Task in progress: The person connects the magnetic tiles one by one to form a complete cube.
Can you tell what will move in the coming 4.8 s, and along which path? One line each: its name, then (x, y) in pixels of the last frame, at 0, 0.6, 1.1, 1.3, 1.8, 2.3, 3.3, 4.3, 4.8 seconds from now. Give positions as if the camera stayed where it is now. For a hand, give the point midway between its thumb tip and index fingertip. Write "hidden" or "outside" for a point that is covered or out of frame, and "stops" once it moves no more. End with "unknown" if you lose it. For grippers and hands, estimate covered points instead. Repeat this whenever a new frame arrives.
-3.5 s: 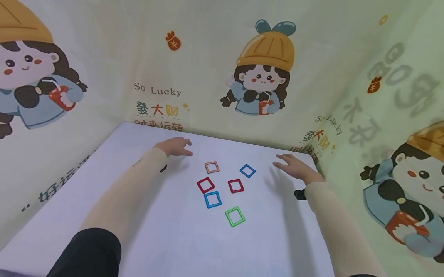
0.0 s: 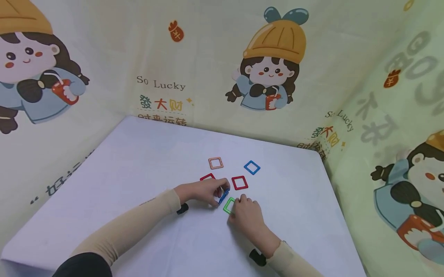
red and green square magnetic tile: (239, 182) (239, 182) (239, 182) (239, 182) (238, 183) (244, 178) (244, 170) (243, 176) (244, 176)
right hand: (233, 212) (231, 210) (232, 209) (233, 203) (238, 183) (244, 179) (247, 173) (246, 180) (246, 183)

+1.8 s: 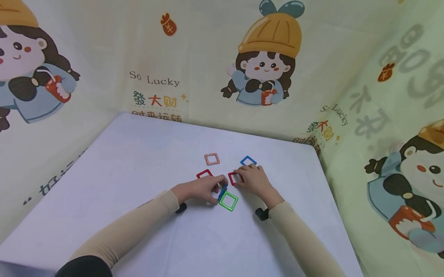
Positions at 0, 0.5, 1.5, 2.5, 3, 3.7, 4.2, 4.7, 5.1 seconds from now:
red and green square magnetic tile: (234, 178) (241, 173) (240, 166) (240, 172) (240, 172) (239, 175) (239, 177) stops
right hand: (235, 179) (240, 175) (243, 169) (243, 176) (243, 179) (242, 182) (240, 184) stops

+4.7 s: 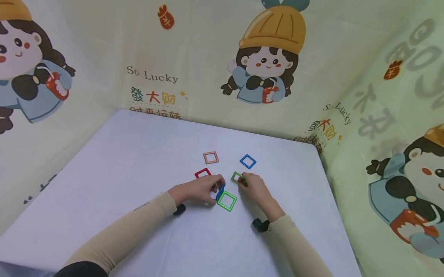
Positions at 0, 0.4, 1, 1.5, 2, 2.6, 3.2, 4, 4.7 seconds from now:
red and green square magnetic tile: (237, 178) (237, 179) (236, 181) (236, 183) (234, 184) (233, 185) (232, 186) (232, 188) (230, 189)
right hand: (239, 185) (238, 186) (237, 189) (237, 190) (236, 191) (234, 192) (234, 194) stops

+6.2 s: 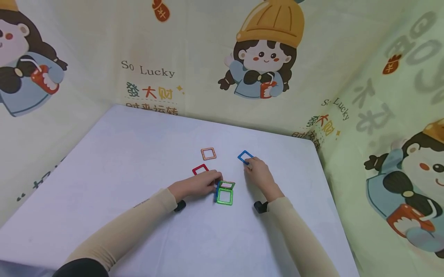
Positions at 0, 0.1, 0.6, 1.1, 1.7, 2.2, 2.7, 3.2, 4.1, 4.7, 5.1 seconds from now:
blue and orange square magnetic tile: (246, 157) (247, 158) (250, 163) (255, 162) (256, 164) (255, 166) (256, 168) (255, 170) (250, 173) (249, 177) (248, 179)
right hand: (246, 166) (247, 166) (254, 170) (258, 164) (259, 168) (259, 173) (260, 177) (259, 179) (254, 184) (252, 188) (251, 189)

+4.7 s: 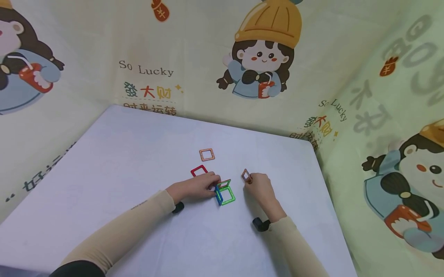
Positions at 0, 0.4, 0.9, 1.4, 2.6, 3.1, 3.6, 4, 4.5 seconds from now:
blue and orange square magnetic tile: (246, 175) (246, 177) (242, 179) (241, 181) (234, 187) (232, 186) (228, 184) (228, 185) (224, 179)
orange and blue square magnetic tile: (207, 155) (207, 155) (207, 155) (207, 155) (207, 155) (207, 155) (207, 155) (206, 155) (238, 163)
right hand: (249, 186) (249, 188) (244, 189) (242, 192) (236, 198) (235, 195) (233, 180) (217, 164) (241, 171)

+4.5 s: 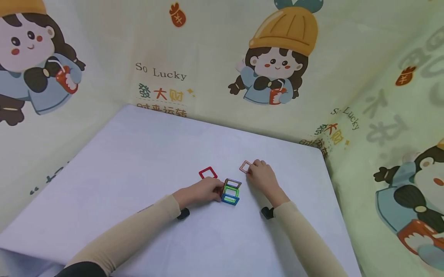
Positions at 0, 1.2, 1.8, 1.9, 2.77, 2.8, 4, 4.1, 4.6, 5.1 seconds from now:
orange and blue square magnetic tile: (246, 167) (252, 191) (250, 191) (249, 191) (244, 191) (244, 191) (241, 191) (241, 192) stops
left hand: (224, 199) (225, 202) (225, 202) (225, 202) (224, 202) (224, 202) (224, 201) (224, 201) (220, 190) (208, 178)
right hand: (249, 175) (251, 200) (249, 201) (249, 200) (244, 199) (244, 199) (244, 195) (246, 195) (240, 200) (241, 201)

